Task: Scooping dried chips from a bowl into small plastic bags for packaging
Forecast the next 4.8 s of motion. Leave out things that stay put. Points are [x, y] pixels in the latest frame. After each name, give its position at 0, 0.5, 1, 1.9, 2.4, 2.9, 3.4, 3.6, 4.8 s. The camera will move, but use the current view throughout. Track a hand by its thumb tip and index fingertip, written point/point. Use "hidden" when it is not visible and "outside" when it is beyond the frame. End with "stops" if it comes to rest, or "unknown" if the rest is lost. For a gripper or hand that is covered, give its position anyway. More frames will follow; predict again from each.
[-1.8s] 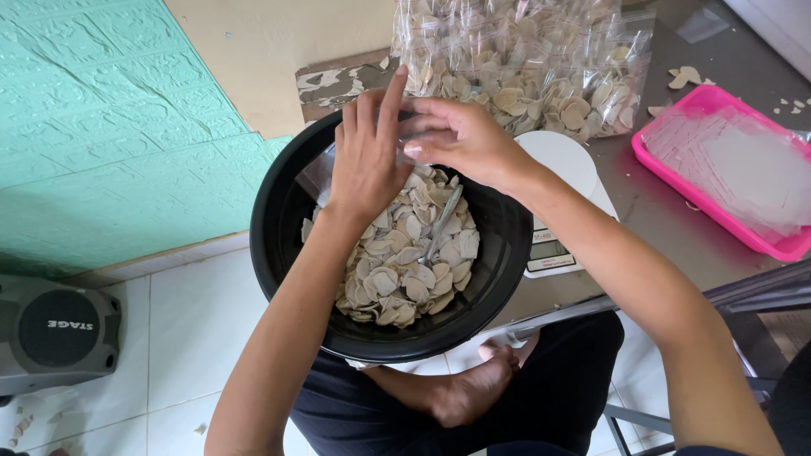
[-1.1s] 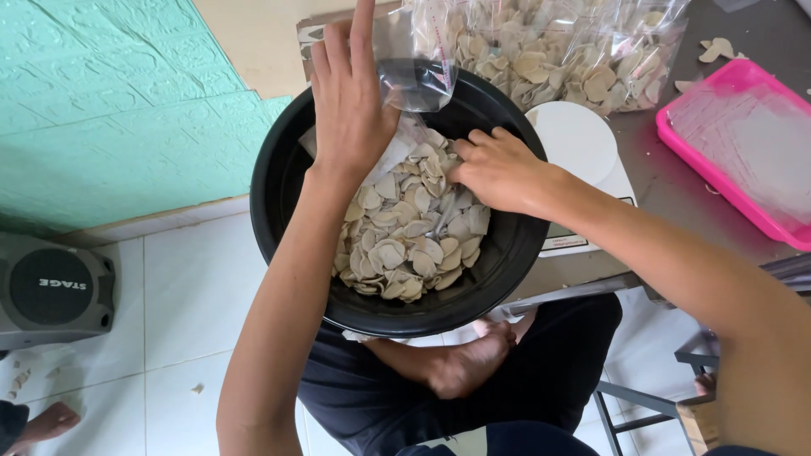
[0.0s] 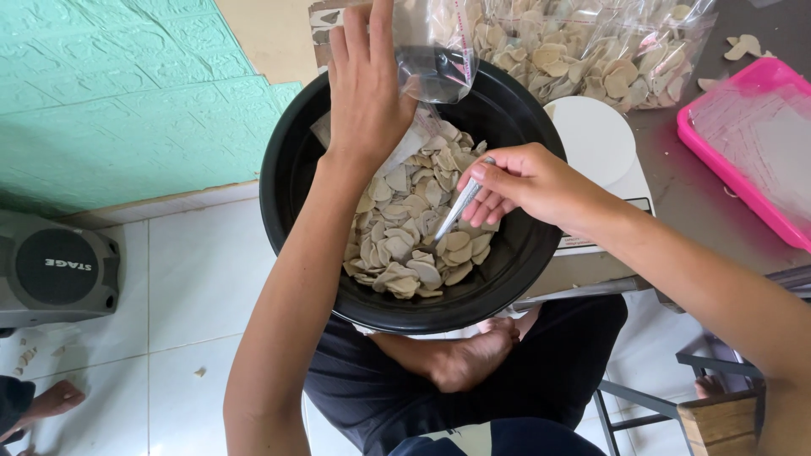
metal spoon: [455, 213] [438, 207] [468, 164] outside [458, 165] [433, 204] [410, 201] [413, 198] [533, 23]
small clear plastic bag: [431, 53] [431, 54] [424, 45] [440, 73] [409, 46] [415, 49] [419, 51] [417, 46] [444, 79]
left hand: [416, 73]/outside [410, 76]/outside [409, 64]/outside [441, 113]/[410, 10] [414, 81]/outside [419, 86]/outside [421, 90]/outside [419, 86]/outside [439, 116]/[409, 14]
right hand: [473, 172]/[457, 192] [470, 158]/[456, 174] [519, 118]/[498, 130] outside [486, 126]/[474, 139] [452, 163]/[442, 183] [445, 163]/[427, 175] [459, 157]/[440, 166] outside

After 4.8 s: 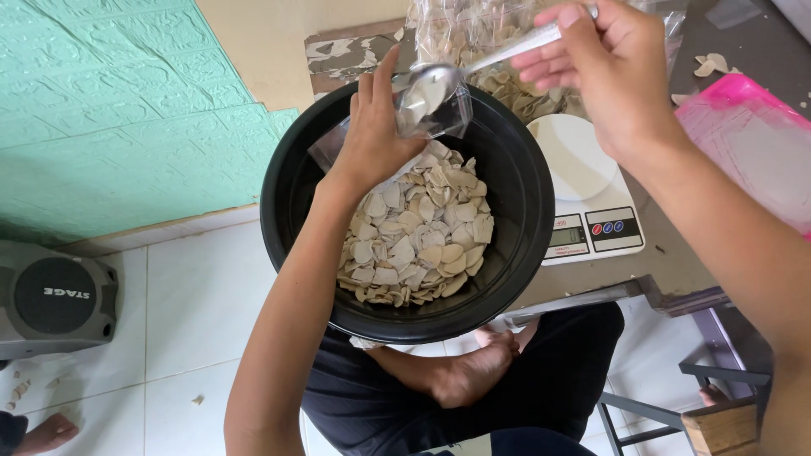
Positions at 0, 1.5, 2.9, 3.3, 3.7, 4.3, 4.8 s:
metal spoon: [501, 54] [396, 184] [445, 190] [528, 59] [494, 56] [535, 78] [412, 176]
small clear plastic bag: [428, 104] [403, 77] [404, 74] [404, 86] [434, 110] [390, 68] [378, 70]
left hand: [425, 138]/[394, 48] [408, 106]/[365, 26] [403, 104]/[364, 33] [411, 117]/[371, 30] [430, 138]/[400, 47] [387, 98]/[345, 23] [378, 94]/[340, 39]
right hand: [566, 9]/[537, 25] [417, 157]/[407, 168] [493, 140]/[479, 153] [612, 8]/[595, 25] [565, 2]/[535, 21] [628, 5]/[618, 16] [429, 145]/[422, 158]

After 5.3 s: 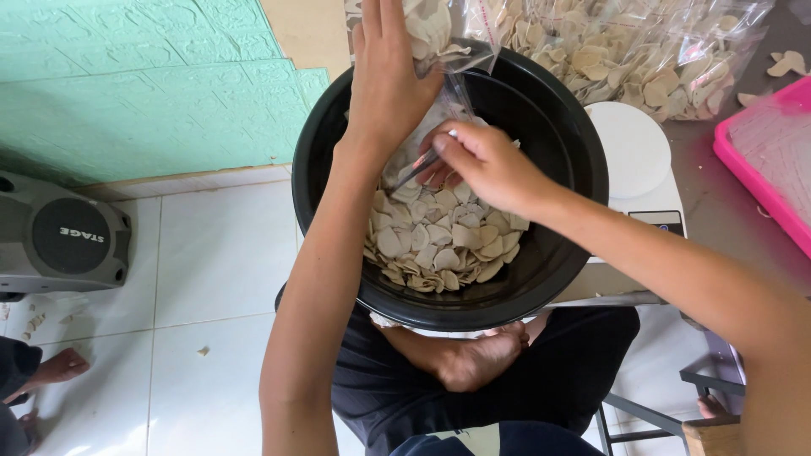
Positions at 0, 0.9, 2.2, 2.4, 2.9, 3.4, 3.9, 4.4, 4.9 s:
metal spoon: [413, 174] [451, 175] outside outside [565, 145] [511, 163] stops
small clear plastic bag: [444, 34] [451, 43] [501, 60] [500, 62] [474, 26] [445, 12] [486, 49] [429, 1] outside
left hand: [435, 62]/outside [441, 76]/outside [494, 98]/outside [492, 94]/outside [490, 66]/outside [472, 57]/outside [493, 101]/[476, 48] [447, 29]/outside [431, 38]/outside
right hand: [438, 136]/[429, 153] [495, 132]/[477, 146] outside outside [600, 97]/[598, 86] outside outside [471, 3]/outside [431, 40]/[440, 12]

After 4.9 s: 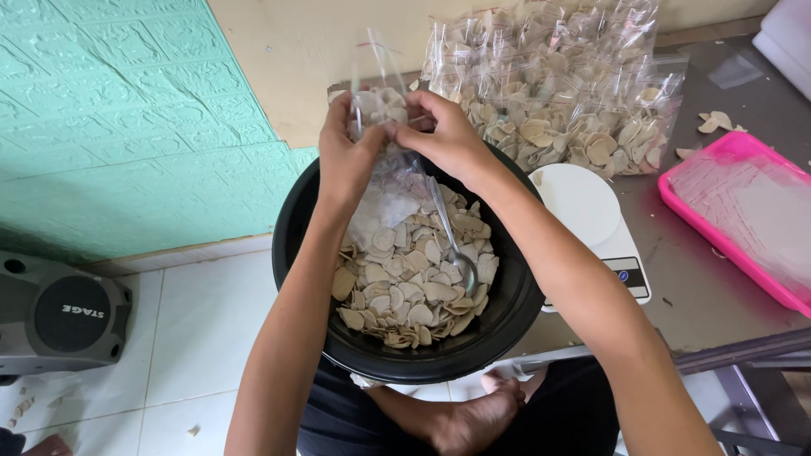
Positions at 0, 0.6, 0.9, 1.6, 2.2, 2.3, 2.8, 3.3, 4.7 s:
metal spoon: [447, 228] [447, 228] [447, 228] [447, 228] [447, 228] [447, 228] [447, 228] [449, 218] [423, 215]
small clear plastic bag: [378, 98] [387, 93] [375, 97] [419, 109] [415, 118] [416, 117] [378, 89] [382, 96] [390, 107]
left hand: [385, 128]/[369, 92] [402, 127]/[382, 105] [385, 111]/[378, 116] [429, 142]/[406, 109] [425, 147]/[410, 121] [431, 145]/[413, 120] [387, 116]/[374, 106] [387, 113]/[376, 109] [393, 121]/[383, 107]
right hand: [382, 132]/[389, 109] [427, 83]/[410, 108] [406, 96]/[399, 90] [429, 132]/[427, 100] [425, 114]/[429, 125] [424, 118]/[431, 126] [444, 141]/[440, 155] [440, 199]/[448, 204] [427, 188]/[430, 201]

